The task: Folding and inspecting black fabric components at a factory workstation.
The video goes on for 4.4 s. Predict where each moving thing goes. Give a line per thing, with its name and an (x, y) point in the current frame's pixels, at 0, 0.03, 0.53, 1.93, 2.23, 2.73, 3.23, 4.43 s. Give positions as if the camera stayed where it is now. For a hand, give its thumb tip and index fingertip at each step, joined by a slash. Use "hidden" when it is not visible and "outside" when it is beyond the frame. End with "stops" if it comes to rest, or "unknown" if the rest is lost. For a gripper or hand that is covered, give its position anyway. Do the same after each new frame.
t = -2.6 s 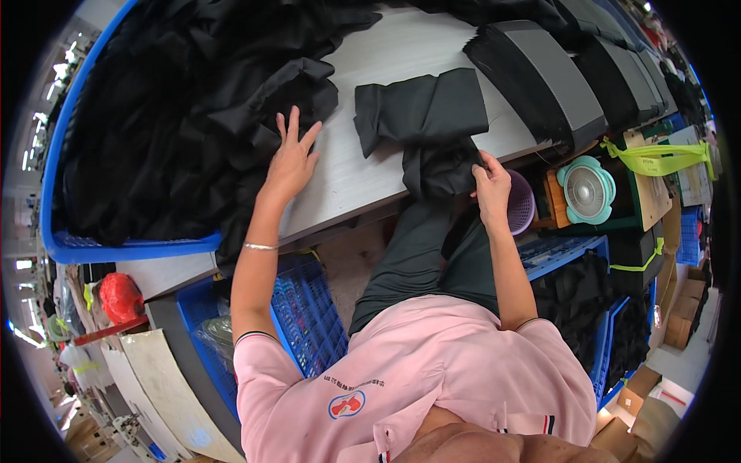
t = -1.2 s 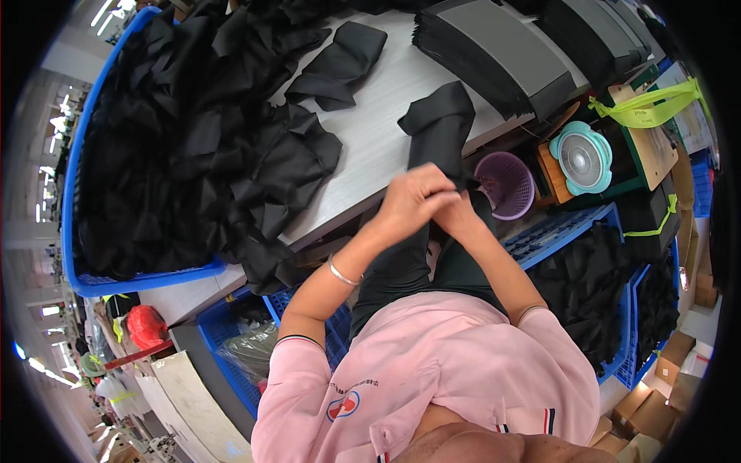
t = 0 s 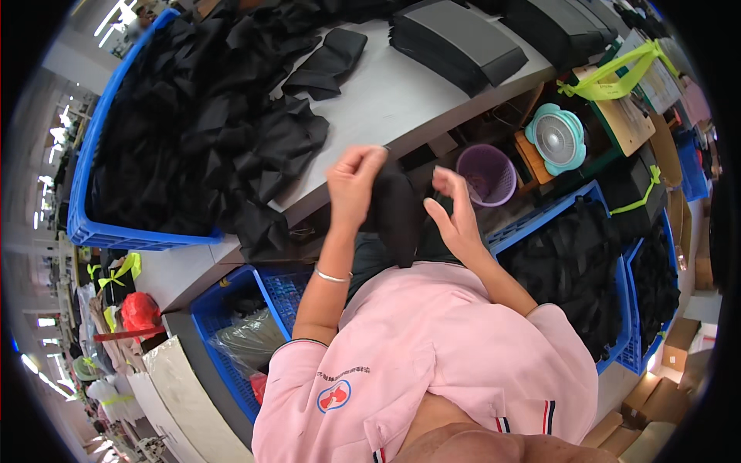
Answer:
black fabric cover with strap: (396, 211) (403, 219) (439, 249) (417, 166) (381, 159) (367, 135) (368, 102) (364, 91)
left hand: (374, 153)/(376, 152) (394, 166)/(395, 164) (424, 237)/(438, 227) (402, 187)/(408, 180) (373, 170)/(390, 161) (342, 158)/(356, 148) (330, 135)/(329, 128) (373, 115)/(363, 111)
right hand: (425, 206)/(434, 184) (425, 195)/(439, 167) (397, 186)/(404, 201) (473, 103)/(458, 98) (433, 145)/(442, 109) (428, 109)/(432, 104) (372, 142)/(377, 131) (385, 125)/(394, 125)

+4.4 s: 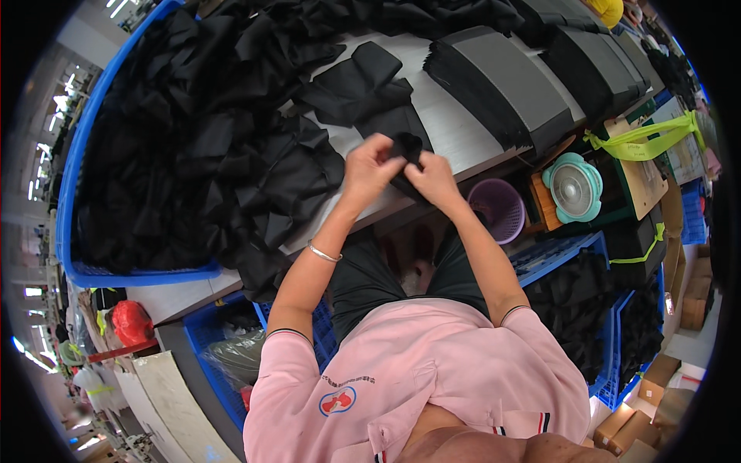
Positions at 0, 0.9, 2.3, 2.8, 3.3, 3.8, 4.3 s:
black fabric cover with strap: (394, 130) (403, 127) (403, 127) (425, 137) (439, 159) (431, 167) (431, 165)
stiff dark insert panel: hidden (517, 78) (443, 243) hidden hidden hidden hidden
left hand: (400, 161)/(390, 154) (413, 194)/(408, 177) (408, 195)/(396, 179) (433, 205)/(452, 195) (436, 238)/(409, 192) (423, 239)/(426, 194) (408, 238)/(399, 197)
right hand: (409, 168)/(418, 168) (522, 104)/(525, 92) (459, 257)/(457, 234) (434, 200)/(436, 185) (456, 177)/(443, 165) (451, 184)/(432, 174) (436, 182)/(420, 175)

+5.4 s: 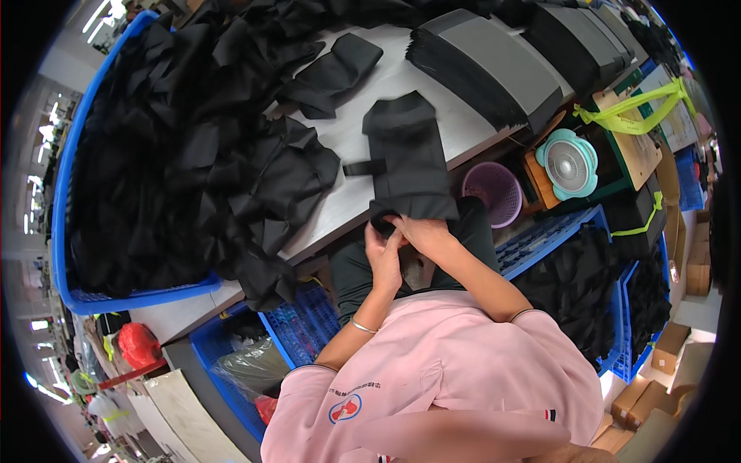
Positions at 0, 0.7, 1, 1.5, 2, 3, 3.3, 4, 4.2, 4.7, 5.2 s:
black fabric cover with strap: (408, 160) (421, 198) (488, 237) hidden hidden hidden hidden hidden hidden hidden hidden
black fabric cover with strap: (294, 171) (294, 171) (294, 171) (294, 171) (294, 171) (335, 165) (334, 153) (393, 186) (422, 194) (392, 157) (333, 202)
left hand: (396, 228)/(392, 218) (404, 215)/(406, 214) (466, 229)/(469, 232) (415, 238)/(414, 230) (370, 218)/(368, 207) (313, 166)/(296, 162) (399, 201)/(371, 165) (456, 255)/(460, 241) (450, 262)/(457, 252) (344, 155)/(354, 151) (273, 153)/(280, 148)
right hand: (392, 228)/(391, 213) (488, 225)/(498, 214) (517, 239)/(508, 226) (587, 347)/(587, 345) (583, 316)/(554, 305) (420, 265)/(417, 261) (423, 244)/(419, 242) (417, 188)/(407, 177) (391, 140)/(385, 139) (387, 179)/(385, 184) (399, 259)/(400, 255)

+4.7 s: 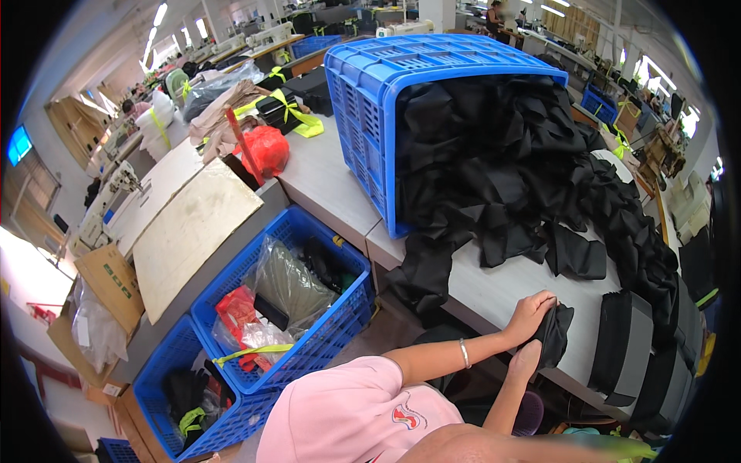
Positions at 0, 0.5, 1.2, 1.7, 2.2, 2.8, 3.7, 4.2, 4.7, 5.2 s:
black fabric cover with strap: (553, 332) (515, 311) (505, 360) (503, 405) (516, 358) (519, 356) (508, 362) (535, 319) (553, 319) (565, 334)
left hand: (551, 302)/(553, 306) (528, 248)/(530, 251) (523, 327)/(522, 328) (522, 383)/(525, 390) (524, 326)/(525, 312) (517, 375)/(537, 361) (499, 356)/(510, 356) (511, 322)/(515, 321) (537, 291)/(541, 294) (545, 347)/(553, 339)
right hand: (532, 337)/(526, 338) (502, 377)/(501, 376) (533, 356)/(529, 344) (514, 347)/(506, 358) (505, 379)/(504, 370) (545, 359)/(546, 366) (546, 367)/(555, 355) (583, 350)/(582, 338) (544, 360)/(539, 347) (554, 365)/(555, 352)

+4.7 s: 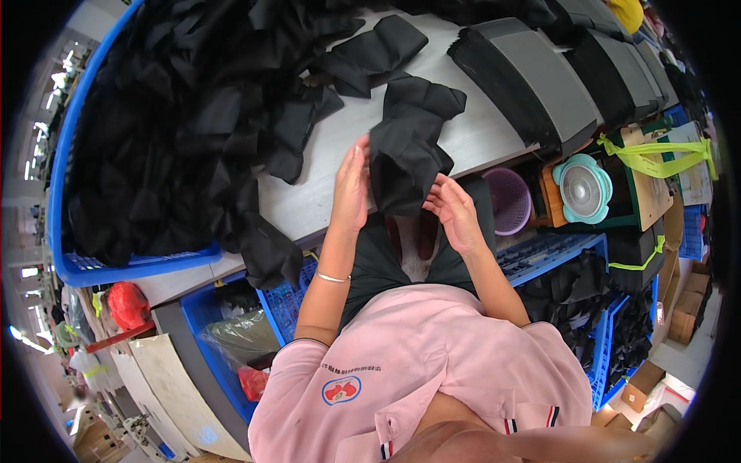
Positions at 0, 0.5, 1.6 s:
black fabric cover with strap: (409, 145) (437, 145) (413, 111)
left hand: (357, 147)/(370, 137) (431, 176)/(434, 156) (379, 151)/(364, 137)
right hand: (445, 187)/(429, 176) (461, 181)/(451, 164) (463, 151)/(473, 142)

